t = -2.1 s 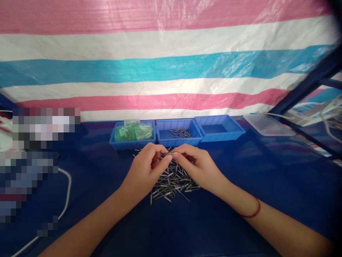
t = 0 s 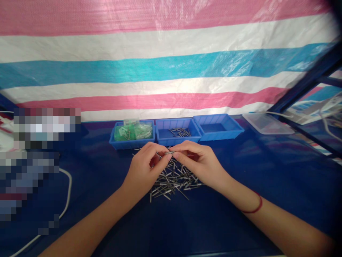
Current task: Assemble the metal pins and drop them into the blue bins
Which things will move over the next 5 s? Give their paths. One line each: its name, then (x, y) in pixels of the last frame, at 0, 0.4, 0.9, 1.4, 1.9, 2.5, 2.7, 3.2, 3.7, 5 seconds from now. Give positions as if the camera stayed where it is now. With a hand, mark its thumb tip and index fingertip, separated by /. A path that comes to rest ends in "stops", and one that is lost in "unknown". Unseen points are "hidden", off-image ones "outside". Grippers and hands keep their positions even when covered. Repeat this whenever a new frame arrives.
metal pin: hidden hidden hidden hidden (168, 154) (173, 151) (174, 152) (172, 148) hidden hidden
left hand: (168, 157)/(167, 157) (168, 162)/(168, 164) (169, 167)/(168, 169) (167, 164)/(165, 165) (165, 154)/(166, 158) (171, 156)/(173, 152) (172, 158)/(173, 156) (170, 157)/(168, 150) (167, 164)/(170, 163) (169, 156)/(167, 150)
right hand: (174, 155)/(169, 154) (194, 128)/(187, 137) (190, 133)/(181, 140) (179, 146)/(176, 153) (173, 159)/(172, 160) (175, 154)/(174, 157) (177, 155)/(174, 155) (177, 150)/(173, 155) (188, 134)/(181, 134) (174, 155)/(170, 158)

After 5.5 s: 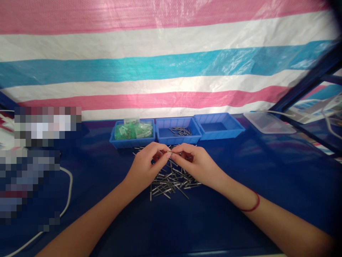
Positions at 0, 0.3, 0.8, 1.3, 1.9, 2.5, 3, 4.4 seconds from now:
left hand: (169, 155)/(170, 153) (168, 153)/(169, 153) (169, 158)/(171, 157) (169, 158)/(170, 158) (169, 154)/(169, 152) (171, 155)/(172, 158) (164, 162)/(173, 161) (169, 155)/(169, 153)
right hand: (172, 156)/(169, 157) (175, 155)/(175, 153) (184, 133)/(183, 131) (177, 159)/(174, 160) (174, 158)/(171, 160) (176, 157)/(179, 159) (185, 137)/(183, 132) (173, 156)/(171, 157)

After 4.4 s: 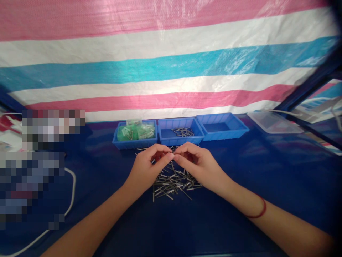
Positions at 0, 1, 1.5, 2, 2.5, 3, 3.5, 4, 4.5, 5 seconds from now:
left hand: (171, 156)/(171, 154) (170, 156)/(173, 145) (160, 177)/(161, 180) (165, 173)/(161, 174) (167, 161)/(166, 164) (174, 162)/(175, 160) (176, 162)/(175, 162) (170, 155)/(169, 150) (172, 173)/(176, 175) (174, 173)/(172, 175)
right hand: (176, 157)/(173, 158) (186, 137)/(185, 136) (187, 145)/(184, 138) (181, 154)/(177, 150) (175, 159)/(175, 160) (179, 157)/(176, 160) (177, 162)/(169, 159) (179, 151)/(174, 153) (188, 143)/(186, 140) (182, 153)/(178, 152)

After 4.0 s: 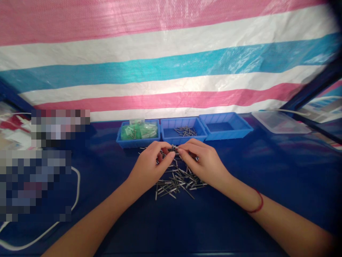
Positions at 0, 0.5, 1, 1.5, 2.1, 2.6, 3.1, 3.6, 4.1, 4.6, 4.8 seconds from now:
left hand: (173, 154)/(172, 149) (174, 172)/(179, 174) (176, 171)/(175, 173) (174, 159)/(173, 158) (176, 160)/(176, 150) (175, 156)/(176, 154) (173, 154)/(175, 154) (172, 158)/(175, 151) (175, 185)/(176, 184) (178, 183)/(174, 181) (177, 180)/(173, 181)
right hand: (182, 150)/(176, 152) (191, 142)/(188, 139) (184, 152)/(181, 151) (179, 158)/(179, 162) (177, 157)/(176, 166) (177, 158)/(175, 166) (183, 159)/(180, 160) (191, 132)/(193, 127) (185, 150)/(180, 145) (182, 154)/(178, 150) (182, 154)/(178, 152)

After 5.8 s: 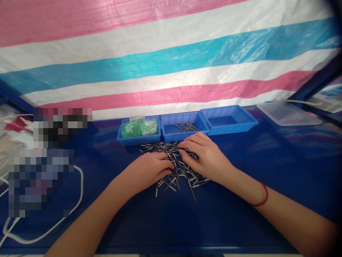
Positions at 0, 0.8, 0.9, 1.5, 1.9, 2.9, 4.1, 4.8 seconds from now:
left hand: (171, 172)/(173, 171) (172, 152)/(172, 155) (173, 153)/(173, 155) (179, 155)/(179, 155) (175, 153)/(176, 152) (182, 182)/(178, 177) (177, 161)/(180, 164) (180, 156)/(180, 159)
right hand: (182, 152)/(178, 151) (178, 154)/(176, 156) (178, 153)/(177, 153) (180, 152)/(177, 152) (182, 151)/(175, 150) (193, 131)/(189, 133) (179, 152)/(178, 157) (178, 154)/(176, 156)

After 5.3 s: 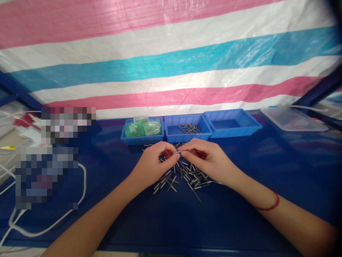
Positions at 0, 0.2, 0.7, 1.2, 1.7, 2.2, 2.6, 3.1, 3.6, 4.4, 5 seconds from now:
metal pin: hidden hidden hidden hidden hidden (180, 152) (181, 153) (179, 154) (180, 144) hidden hidden
left hand: (178, 155)/(176, 156) (177, 152)/(176, 151) (174, 167)/(179, 169) (172, 182)/(172, 179) (180, 176)/(178, 176) (179, 154)/(180, 154) (183, 158)/(182, 159) (185, 158)/(182, 160) (180, 153)/(176, 149) (175, 163)/(177, 164) (179, 170)/(176, 170)
right hand: (183, 153)/(177, 154) (183, 149)/(179, 153) (199, 130)/(194, 134) (190, 143)/(184, 146) (188, 149)/(181, 153) (180, 159)/(177, 160) (181, 153)/(181, 155) (182, 156)/(178, 155) (185, 143)/(181, 146) (196, 135)/(193, 142) (190, 142)/(185, 149)

